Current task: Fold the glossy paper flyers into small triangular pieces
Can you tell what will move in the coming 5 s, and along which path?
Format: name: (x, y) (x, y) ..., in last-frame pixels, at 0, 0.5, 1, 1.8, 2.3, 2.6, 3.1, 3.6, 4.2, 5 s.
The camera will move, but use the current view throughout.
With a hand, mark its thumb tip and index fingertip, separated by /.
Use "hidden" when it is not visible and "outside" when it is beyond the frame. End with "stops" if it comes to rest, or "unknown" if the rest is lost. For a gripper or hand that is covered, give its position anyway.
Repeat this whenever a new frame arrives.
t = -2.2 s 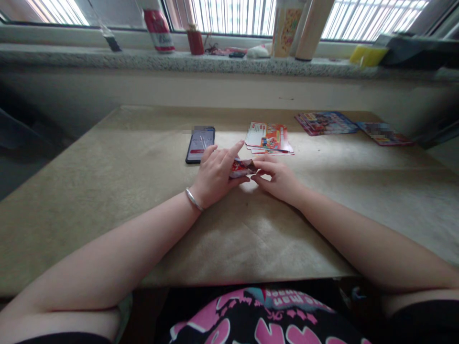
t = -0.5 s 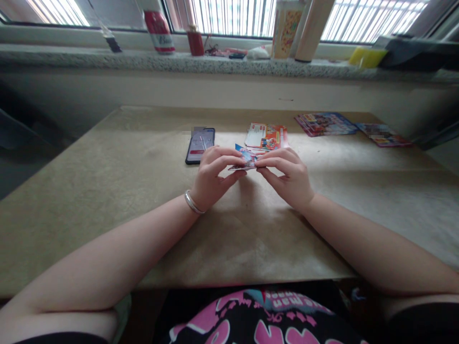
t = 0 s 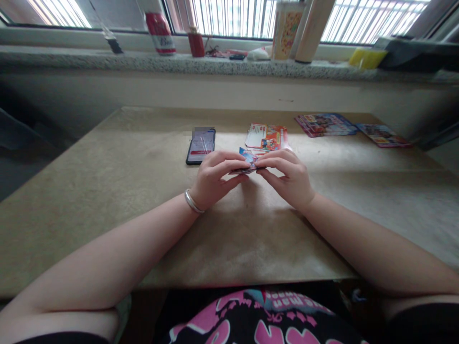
left hand: (248, 177)/(248, 167) (248, 174)/(245, 171) (249, 176)/(248, 171) (249, 174)/(246, 172) (251, 175)/(245, 174) (253, 175)/(248, 175) (250, 174)/(247, 175) stops
right hand: (259, 171)/(254, 168) (258, 171)/(255, 164) (257, 173)/(256, 171) (257, 175)/(257, 174) (256, 176)/(255, 175) (255, 176)/(255, 179) (256, 175)/(255, 177) (258, 174)/(256, 176) (260, 173)/(258, 175) (268, 166)/(264, 167)

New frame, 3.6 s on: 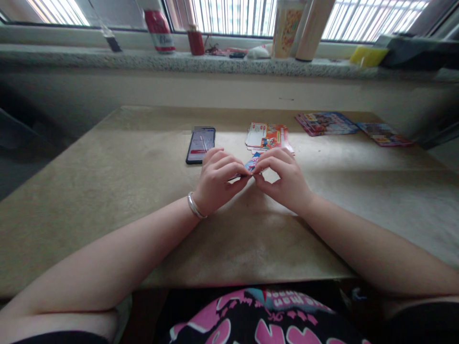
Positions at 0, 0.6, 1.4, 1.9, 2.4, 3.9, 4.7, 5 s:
folded glossy blue and pink flyer: (252, 165) (252, 163) (252, 161) (250, 157) (248, 155) (248, 157) (247, 161) (246, 157)
left hand: (251, 175)/(247, 176) (252, 176)/(247, 176) (251, 175)/(244, 176) (246, 171)/(240, 172) (244, 172)/(242, 172) (237, 162)/(236, 153) (239, 165)/(239, 158) (234, 162)/(232, 150)
right hand: (258, 174)/(256, 176) (260, 173)/(258, 174) (268, 166)/(265, 167) (264, 154)/(268, 160) (263, 158)/(268, 157) (263, 156)/(265, 154) (256, 170)/(254, 170) (260, 163)/(265, 168)

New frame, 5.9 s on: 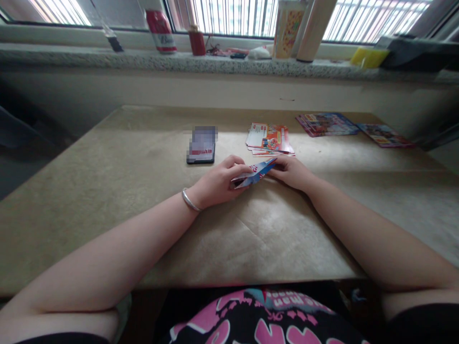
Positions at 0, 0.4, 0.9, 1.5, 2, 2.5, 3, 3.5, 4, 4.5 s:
folded glossy blue and pink flyer: (256, 173) (251, 172) (250, 170) (250, 161) (249, 161) (246, 162) (249, 164) (249, 169) stops
left hand: (246, 187)/(255, 174) (244, 185)/(251, 171) (239, 183)/(247, 169) (238, 164)/(240, 166) (240, 161)/(238, 159) (243, 167)/(240, 163) (248, 166)/(245, 164) (248, 167)/(247, 169) (250, 162)/(244, 162) (253, 164)/(244, 167)
right hand: (264, 170)/(259, 168) (261, 174)/(257, 169) (260, 173)/(256, 172) (261, 169)/(262, 171) (259, 169)/(259, 170) (253, 171)/(257, 163) (255, 166)/(257, 166) (251, 174)/(255, 169) (250, 169)/(254, 165) (252, 167)/(254, 166)

